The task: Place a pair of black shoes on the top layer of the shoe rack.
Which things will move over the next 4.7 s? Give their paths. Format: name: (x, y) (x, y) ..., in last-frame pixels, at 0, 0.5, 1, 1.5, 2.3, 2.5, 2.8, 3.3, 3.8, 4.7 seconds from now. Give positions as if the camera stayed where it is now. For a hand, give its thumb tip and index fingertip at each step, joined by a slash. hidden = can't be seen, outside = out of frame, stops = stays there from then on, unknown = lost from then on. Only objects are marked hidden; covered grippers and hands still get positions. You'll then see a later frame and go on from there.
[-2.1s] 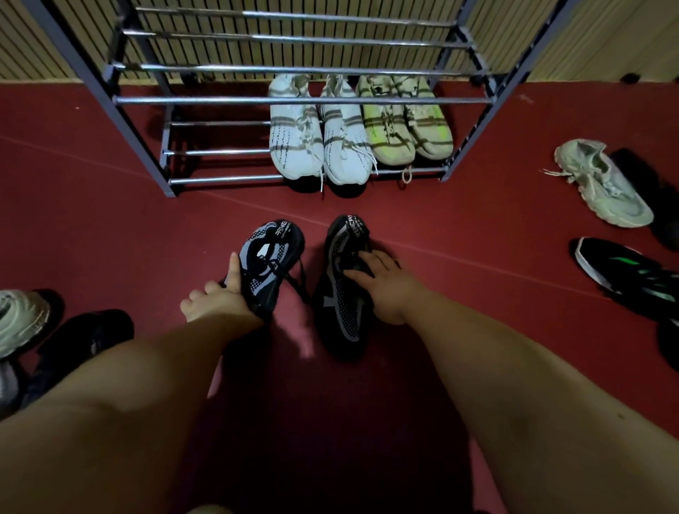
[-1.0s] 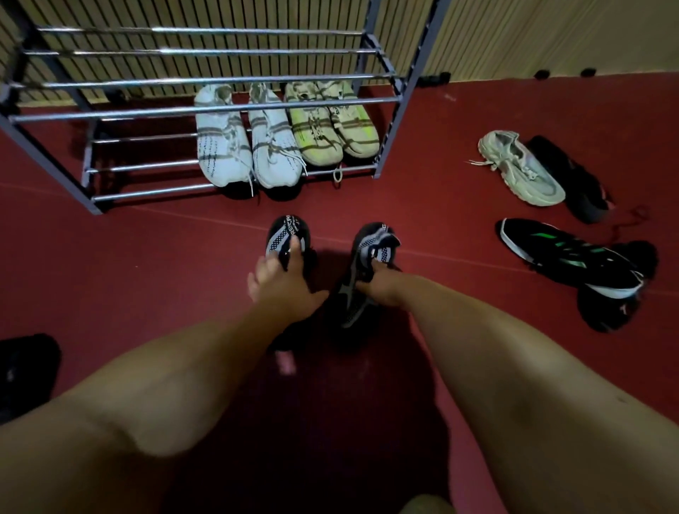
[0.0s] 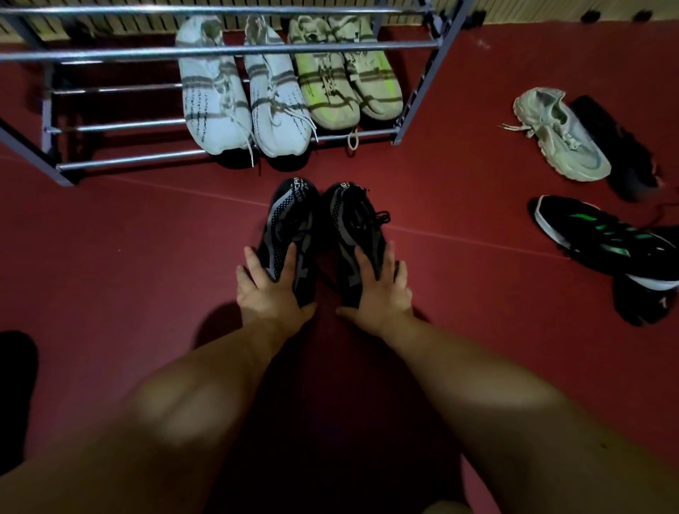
black sneaker with gray mesh pattern: (356, 240) (358, 233) (437, 172) outside outside outside outside outside outside hidden
black sneaker with gray mesh pattern: (291, 237) (288, 238) (321, 180) outside outside outside outside outside outside hidden
black sneaker with blue-gray markings: (15, 392) (15, 392) (15, 392) hidden hidden hidden hidden hidden hidden outside
left hand: (318, 299)/(289, 240) (312, 294)/(285, 231) (342, 263)/(311, 166) (340, 119)/outside outside outside outside outside (180, 193)/(132, 119) (39, 400)/outside
right hand: (337, 307)/(362, 245) (343, 278)/(381, 227) (398, 238)/(460, 171) (432, 97)/outside outside outside outside outside (265, 174)/(305, 137) (143, 292)/(159, 246)

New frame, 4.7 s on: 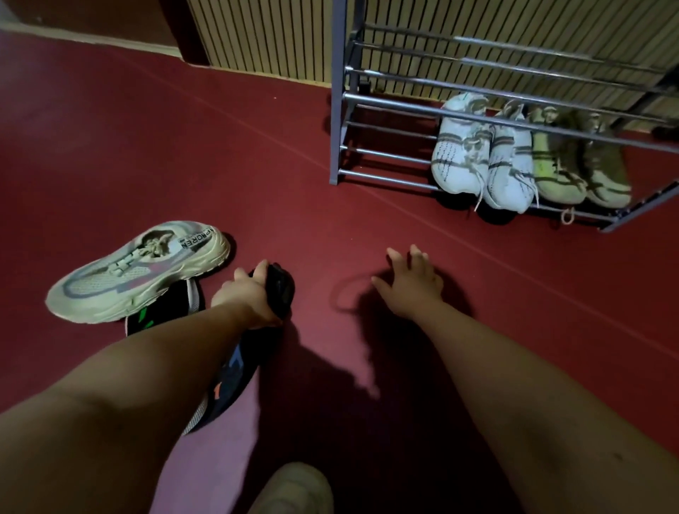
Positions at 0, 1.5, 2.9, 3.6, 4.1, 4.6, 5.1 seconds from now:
black sneaker with blue-gray markings: (244, 348) (464, 337) stops
black sneaker with red heel tab: outside outside outside outside outside outside (646, 279)
left hand: (282, 321)/(262, 256) (583, 309)/(567, 248) outside outside outside outside (563, 244)/(557, 190)
right hand: (374, 275)/(391, 246) (630, 352)/(654, 336) outside outside outside outside (676, 325)/outside

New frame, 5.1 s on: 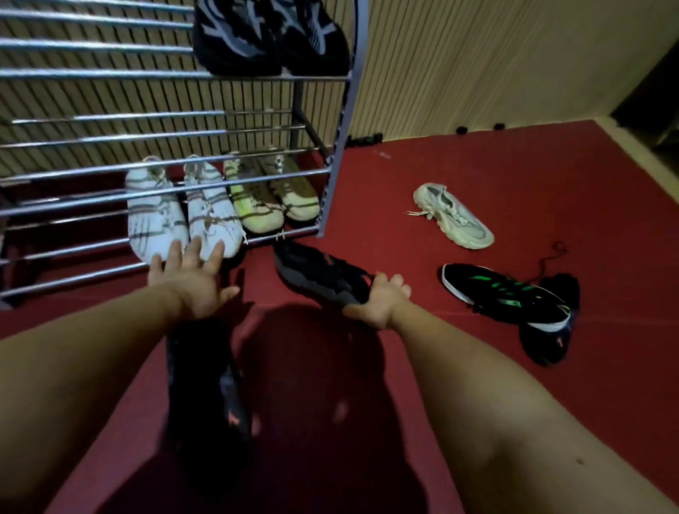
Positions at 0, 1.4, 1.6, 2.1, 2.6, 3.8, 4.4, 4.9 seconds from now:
black sneaker with blue-gray markings: (207, 390) (207, 390) (212, 389) (214, 388) (254, 378) (248, 353) (243, 342) (250, 337)
black sneaker with red heel tab: (325, 276) (322, 365) (334, 400) (333, 389) (338, 385) (181, 362) (175, 363) (171, 342)
left hand: (240, 283)/(220, 237) (221, 354)/(204, 302) (243, 346)/(226, 298) (218, 340)/(208, 344) (245, 333)/(247, 346) (184, 407)/(148, 361) (199, 436)/(167, 363) (200, 388)/(147, 336)
right hand: (343, 306)/(378, 278) (354, 370)/(337, 323) (350, 361)/(319, 345) (309, 382)/(354, 367) (301, 393)/(374, 358) (208, 412)/(252, 349) (242, 405)/(256, 334) (238, 415)/(265, 341)

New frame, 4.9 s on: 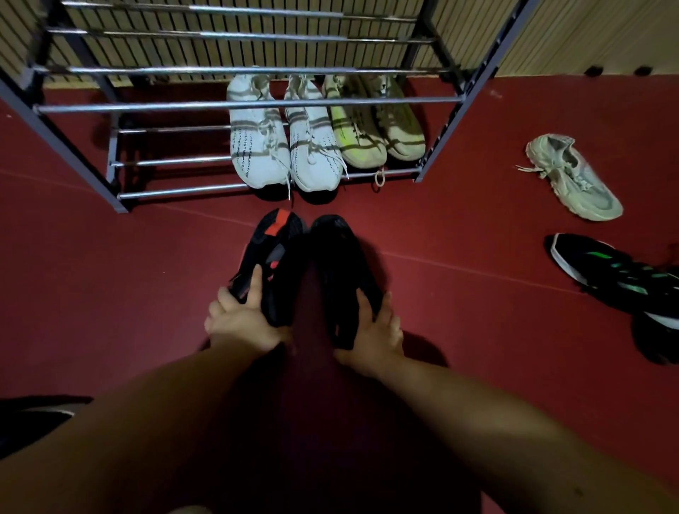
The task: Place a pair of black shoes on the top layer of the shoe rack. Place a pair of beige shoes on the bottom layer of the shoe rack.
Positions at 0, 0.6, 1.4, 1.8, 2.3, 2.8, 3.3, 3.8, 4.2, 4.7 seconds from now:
black sneaker with blue-gray markings: (345, 278) (416, 241) outside outside outside outside outside outside hidden hidden
black sneaker with red heel tab: (269, 270) (324, 270) (536, 98) outside outside outside outside outside hidden hidden
left hand: (297, 319)/(253, 260) (334, 320)/(304, 243) (530, 219)/(507, 47) (435, 37)/outside outside outside outside (359, 231)/(349, 173) (456, 268)/(456, 211) (615, 190)/(631, 132)
right hand: (331, 351)/(360, 284) (392, 298)/(448, 253) (585, 189)/outside (562, 49)/outside outside outside outside (448, 192)/(493, 146) (514, 242)/(548, 220) (635, 208)/(668, 189)

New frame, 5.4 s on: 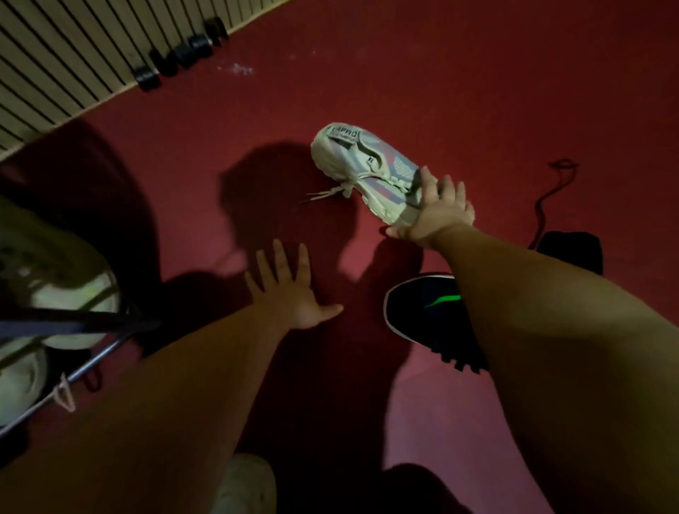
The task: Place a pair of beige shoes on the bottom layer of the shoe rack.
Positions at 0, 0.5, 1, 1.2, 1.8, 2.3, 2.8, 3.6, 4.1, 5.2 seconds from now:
beige sneaker with loose laces: (371, 174) (364, 175) (338, 239) (311, 332) outside outside outside outside outside outside
left hand: (343, 303)/(300, 241) (347, 311)/(300, 242) (294, 352)/(269, 278) (277, 405)/(237, 322) outside outside outside outside unknown
right hand: (387, 227)/(428, 163) (355, 227)/(420, 187) (336, 286)/(404, 229) (315, 367)/(384, 292) outside outside outside outside outside outside

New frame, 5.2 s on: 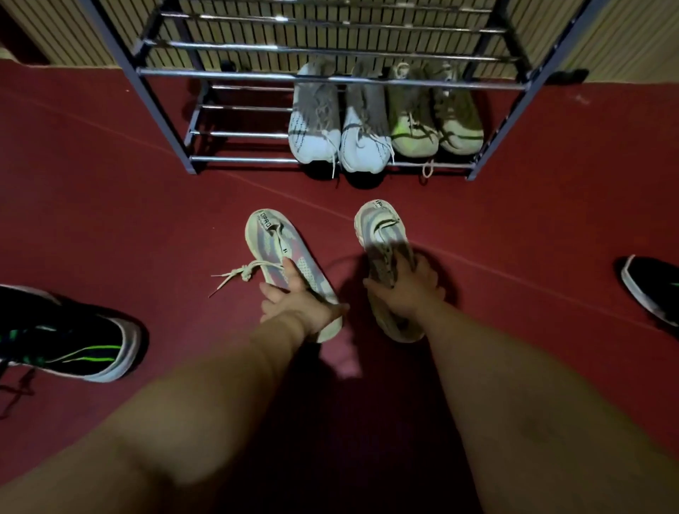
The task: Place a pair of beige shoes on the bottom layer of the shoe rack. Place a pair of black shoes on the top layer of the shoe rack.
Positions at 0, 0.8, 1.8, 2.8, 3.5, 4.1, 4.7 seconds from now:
beige sneaker with loose laces: (291, 270) (291, 255) (200, 106) (208, 110) (207, 114) stops
beige sneaker with pink and gray stripes: (389, 267) (366, 249) (260, 146) (250, 103) (250, 108) (244, 110) (244, 110)
black sneaker with green stripes: (58, 337) (58, 337) (58, 337) (58, 337) (58, 337) (58, 337) (88, 300)
left hand: (350, 302)/(286, 254) (312, 313)/(280, 251) (245, 160)/(204, 112) (243, 164)/(221, 118) (227, 168)/(220, 135) (103, 239)/(93, 195) (58, 234)/(36, 198)
right hand: (364, 280)/(400, 246) (358, 305)/(389, 250) (259, 199)/(310, 153) (238, 167)/(261, 120) (243, 166)/(260, 133) (69, 330)/(89, 265) (152, 313)/(111, 259)

